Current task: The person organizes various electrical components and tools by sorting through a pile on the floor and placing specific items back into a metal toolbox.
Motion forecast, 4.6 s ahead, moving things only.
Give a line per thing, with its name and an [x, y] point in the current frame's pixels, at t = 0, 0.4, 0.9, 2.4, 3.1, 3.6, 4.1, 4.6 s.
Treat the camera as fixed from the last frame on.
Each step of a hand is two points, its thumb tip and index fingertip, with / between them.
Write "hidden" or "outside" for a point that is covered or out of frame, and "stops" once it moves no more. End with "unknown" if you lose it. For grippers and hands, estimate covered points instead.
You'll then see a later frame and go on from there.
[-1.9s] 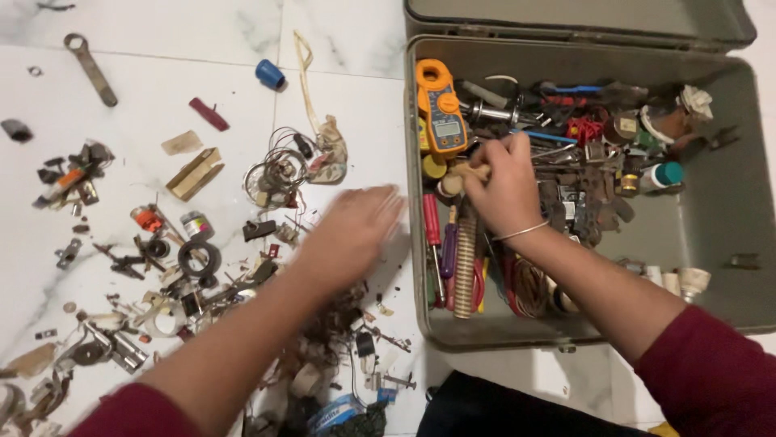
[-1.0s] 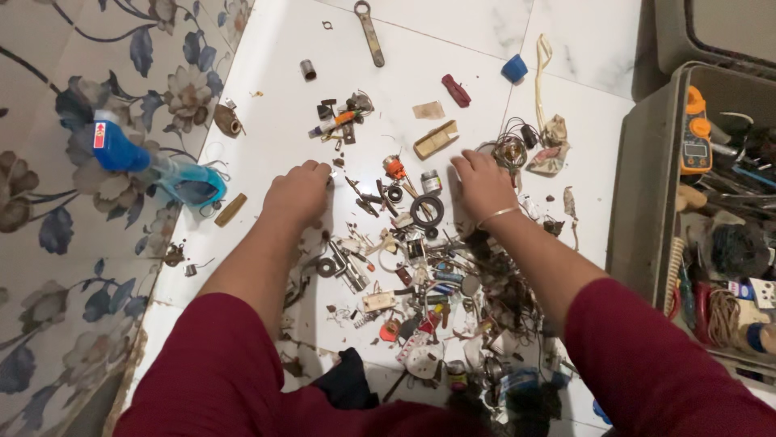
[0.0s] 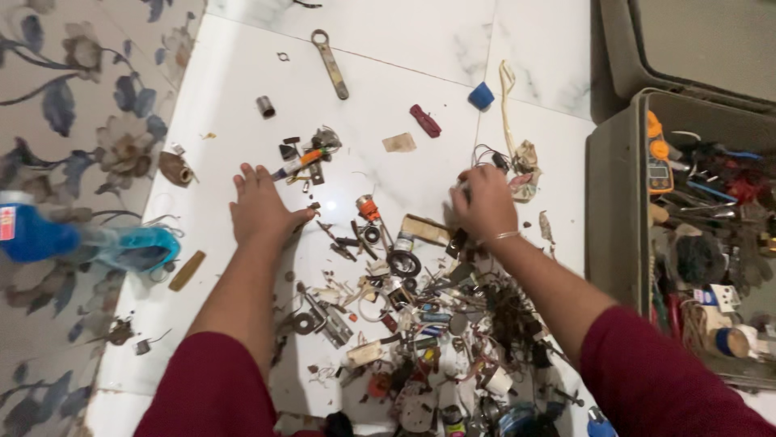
metal ring wrench: [331, 66] [331, 66] [331, 66] hidden [349, 128] [335, 42] [336, 189] [509, 112]
blue plastic cap: [481, 96] [479, 94] [331, 169] [330, 23] [330, 23] [302, 34] [252, 136] [252, 136]
maroon plastic piece: [424, 120] [424, 120] hidden [363, 255] [361, 267] stops
orange and white glue tube: [301, 163] [301, 163] [301, 163] [338, 227] [336, 235] stops
left hand: [313, 216]/[256, 166] [309, 223]/[261, 166] [296, 235]/[260, 167] [288, 230]/[261, 164] [288, 230]/[262, 167] [268, 223]/[263, 173] [286, 229]/[260, 167] [284, 231]/[257, 162]
right hand: [455, 191]/[464, 182] [469, 126]/[490, 81] [343, 207]/[331, 189] [361, 228]/[354, 215] [377, 137]/[382, 134] [361, 52]/[359, 44] [361, 175]/[356, 166] [523, 136]/[524, 136]

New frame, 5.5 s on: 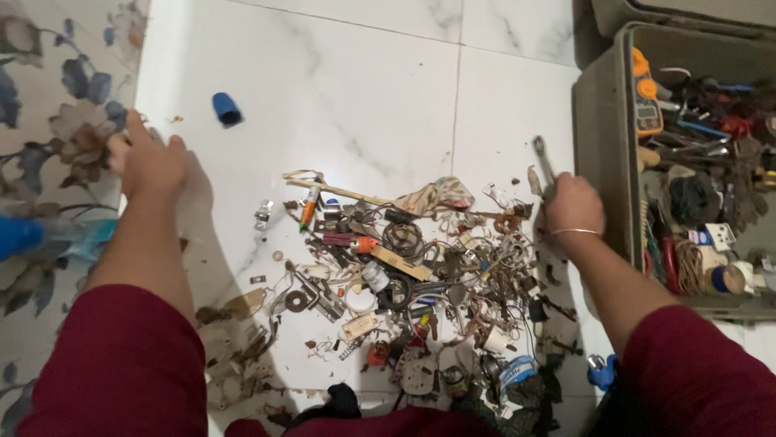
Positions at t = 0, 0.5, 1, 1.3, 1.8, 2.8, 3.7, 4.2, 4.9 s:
metal ring wrench: [546, 165] [424, 191] [573, 224] [538, 259] [644, 342] [584, 360] [545, 374] [562, 373] [596, 368]
blue plastic cap: [227, 109] [301, 118] [395, 222] [390, 204] stops
brown cone-shaped part: [121, 143] [219, 178] [309, 210] [359, 227] [361, 221] stops
small blue disc: hidden hidden hidden hidden hidden outside [600, 425] [590, 384] [623, 344]
small blue disc: hidden hidden hidden hidden hidden outside outside outside [650, 436]
small blue disc: hidden hidden hidden hidden hidden [553, 351] [543, 356] [567, 361] [623, 386]
left hand: [176, 142]/[129, 112] [321, 144]/[318, 126] [408, 256]/[411, 232] [425, 273]/[425, 244] [471, 370]/[449, 322] outside outside outside outside
right hand: [551, 190]/[557, 191] [447, 224]/[447, 214] [579, 259]/[578, 254] [556, 295]/[550, 284] [642, 378]/[635, 370] [596, 393]/[600, 381] [552, 405]/[553, 391] [569, 403]/[565, 391] [597, 398]/[596, 388]

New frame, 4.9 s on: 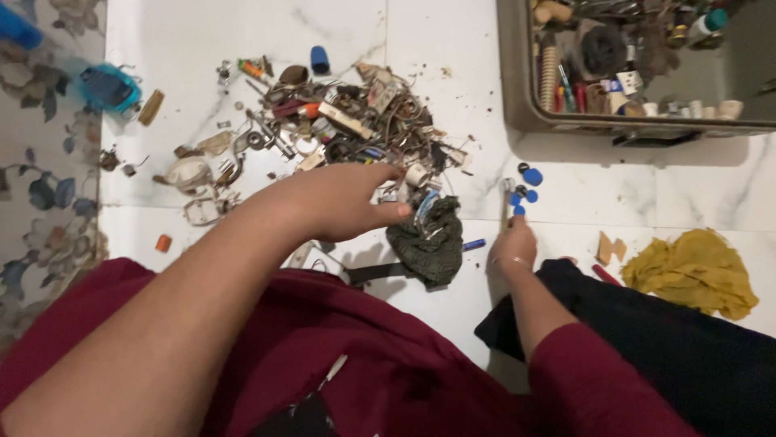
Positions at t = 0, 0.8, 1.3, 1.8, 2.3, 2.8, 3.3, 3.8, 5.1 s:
metal ring wrench: [507, 206] [412, 169] [303, 126] [246, 123] [248, 120] [235, 120] [236, 118] [244, 135] [157, 99]
dark green patterned cloth: [429, 246] [428, 170] [388, 207] stops
flat black strip: [376, 272] [376, 272] [376, 272] [376, 272] [330, 238] [333, 240] [331, 268] [281, 140] [304, 264]
small blue disc: [515, 199] [497, 208] stops
left hand: [401, 213]/[389, 171] [372, 215]/[360, 173] [321, 147]/[311, 147] [260, 142]/[271, 145] [257, 140]/[273, 130] [244, 144]/[261, 147] [244, 138]/[261, 141] [272, 142]/[280, 156] [172, 99]/[198, 125]
right hand: [507, 231]/[508, 225] [423, 184]/[423, 187] [309, 178]/[310, 148] [355, 239]/[347, 236] [360, 227]/[355, 223] [338, 231]/[356, 222] [347, 262]/[348, 255] [273, 156]/[276, 157] [333, 256]/[328, 256]

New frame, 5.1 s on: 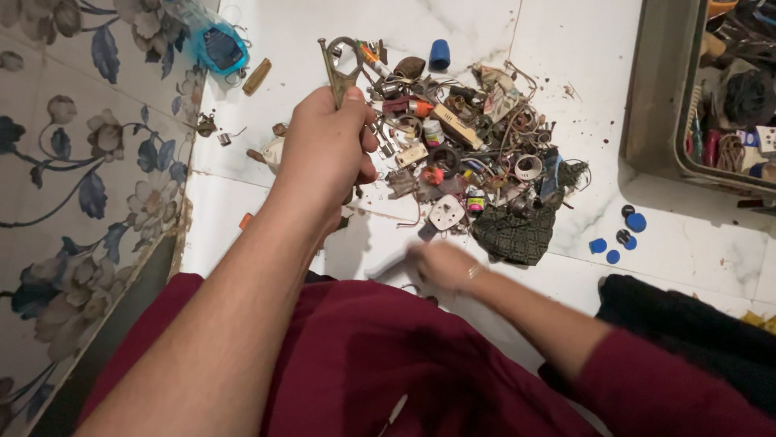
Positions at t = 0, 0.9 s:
flat black strip: [392, 266] [352, 259]
right hand: [422, 263]/[414, 261] [370, 260]/[359, 264]

